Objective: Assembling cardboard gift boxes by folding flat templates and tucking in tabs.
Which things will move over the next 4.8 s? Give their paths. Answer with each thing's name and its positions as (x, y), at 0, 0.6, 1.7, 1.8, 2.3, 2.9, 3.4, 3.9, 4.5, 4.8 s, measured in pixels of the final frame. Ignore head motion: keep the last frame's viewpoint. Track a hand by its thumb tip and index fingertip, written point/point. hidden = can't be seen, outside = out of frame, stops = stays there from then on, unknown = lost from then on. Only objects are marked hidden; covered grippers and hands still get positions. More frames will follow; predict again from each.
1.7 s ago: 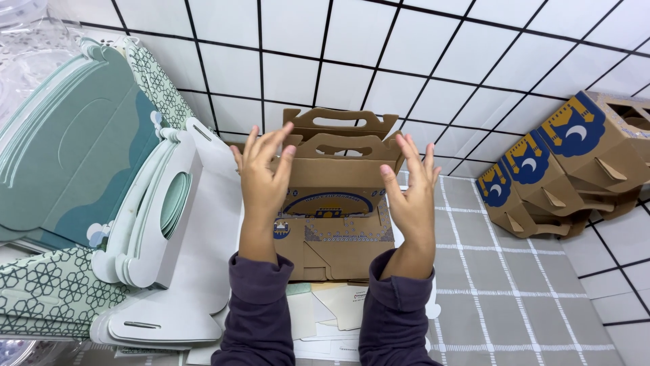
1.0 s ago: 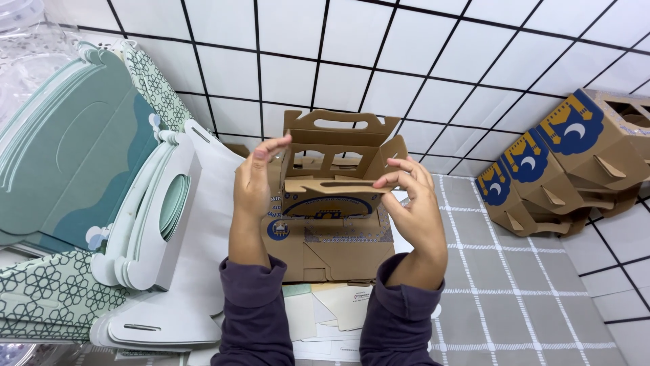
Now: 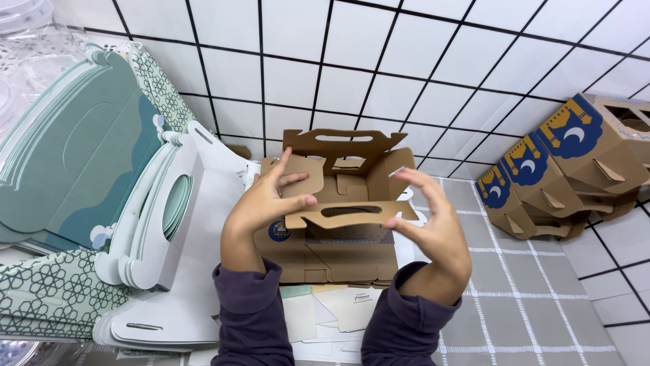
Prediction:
brown cardboard gift box with handle and blue print: (341, 189) (339, 191) (338, 177) (339, 176) (339, 176) (343, 190) stops
left hand: (319, 206)/(288, 153) (323, 236)/(284, 149) (285, 160)/(303, 161) (298, 162)/(303, 164) (308, 159)/(301, 168) (321, 188)/(323, 170) (312, 168)/(291, 156) (303, 165)/(281, 145) (297, 167)/(298, 145) (298, 167)/(298, 145)
right hand: (378, 226)/(397, 175) (439, 178)/(399, 180) (446, 172)/(391, 168) (407, 173)/(385, 169) (391, 171)/(398, 172) (412, 188)/(376, 171) (389, 176)/(397, 174) (402, 181)/(411, 174) (391, 187)/(404, 163) (359, 197)/(374, 158)

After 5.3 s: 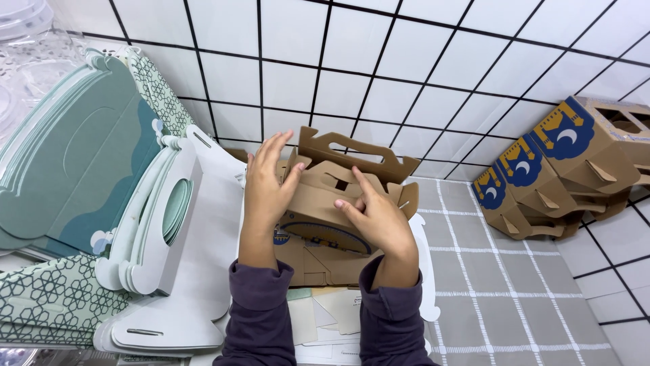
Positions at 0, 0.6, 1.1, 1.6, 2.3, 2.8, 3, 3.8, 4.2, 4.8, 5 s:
left hand: (303, 164)/(293, 132) (294, 157)/(297, 134) (300, 161)/(297, 131) (294, 158)/(299, 153) (302, 166)/(298, 163) (299, 168)/(298, 165) (301, 168)/(300, 166) (278, 168)/(282, 137) (295, 176)/(295, 138) (304, 181)/(308, 142) (311, 190)/(315, 145)
right hand: (338, 203)/(355, 171) (341, 203)/(355, 181) (347, 204)/(356, 179) (346, 192)/(370, 150) (344, 195)/(356, 159) (343, 193)/(354, 160) (351, 183)/(348, 167) (354, 180)/(345, 176) stops

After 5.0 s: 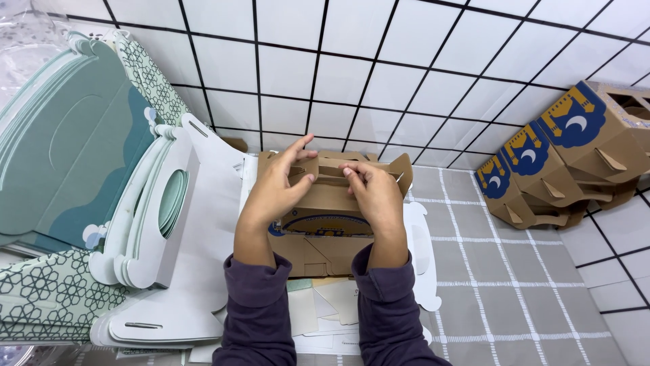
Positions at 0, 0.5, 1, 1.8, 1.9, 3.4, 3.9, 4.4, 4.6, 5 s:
brown cardboard gift box with handle and blue print: (332, 194) (332, 194) (330, 194) (335, 192) (333, 191) (332, 194) (332, 194) (310, 183) stops
left hand: (309, 180)/(313, 134) (300, 180)/(305, 138) (294, 158)/(306, 160) (313, 173)/(305, 160) (307, 168)/(307, 160) (306, 153)/(312, 160) (317, 167)/(314, 168) (321, 163)/(321, 146) (334, 170)/(328, 146) (348, 180)/(334, 149)
right hand: (349, 173)/(343, 169) (354, 172)/(346, 167) (365, 170)/(357, 152) (427, 187)/(416, 164) (419, 187)/(408, 164) (354, 171)/(352, 171) (355, 170)/(353, 172) (391, 171)/(385, 147) (382, 176)/(377, 152) (376, 181)/(370, 159)

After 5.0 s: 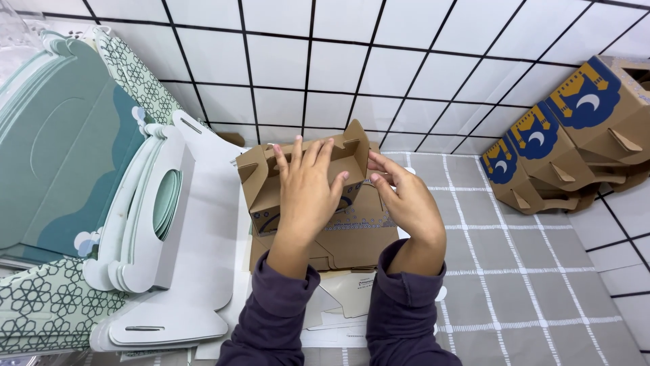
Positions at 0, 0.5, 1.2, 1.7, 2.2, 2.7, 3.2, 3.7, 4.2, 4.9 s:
brown cardboard gift box with handle and blue print: (307, 180) (294, 181) stops
left hand: (346, 174)/(331, 142) (334, 152)/(324, 153) (336, 155)/(329, 151) (335, 157)/(334, 153) (328, 151)/(326, 138) (321, 149)/(323, 133) (312, 174)/(286, 150) (281, 210)/(236, 195) stops
right hand: (375, 176)/(368, 152) (371, 178)/(359, 169) (360, 179)/(361, 157) (351, 170)/(345, 146) (344, 157)/(343, 150) (345, 153)/(343, 153) (332, 201)/(351, 178) (332, 211)/(347, 197) (337, 210)/(344, 199) (344, 216)/(342, 213)

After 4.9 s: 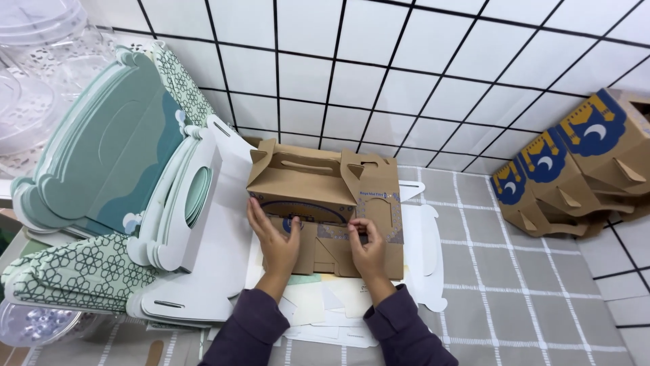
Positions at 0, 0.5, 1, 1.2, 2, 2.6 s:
brown cardboard gift box with handle and blue print: (305, 187) (308, 185) (317, 181) (320, 181) (334, 182) (339, 183)
left hand: (296, 218)/(253, 197) (295, 217)/(257, 197) (295, 218)/(265, 196) (295, 220)/(263, 196) (294, 222)/(278, 201) (296, 222)/(282, 201)
right hand: (352, 226)/(350, 224) (354, 228)/(351, 225) (359, 227)/(358, 217) (364, 224)/(367, 212) (365, 227)/(385, 209) (366, 227)/(389, 209)

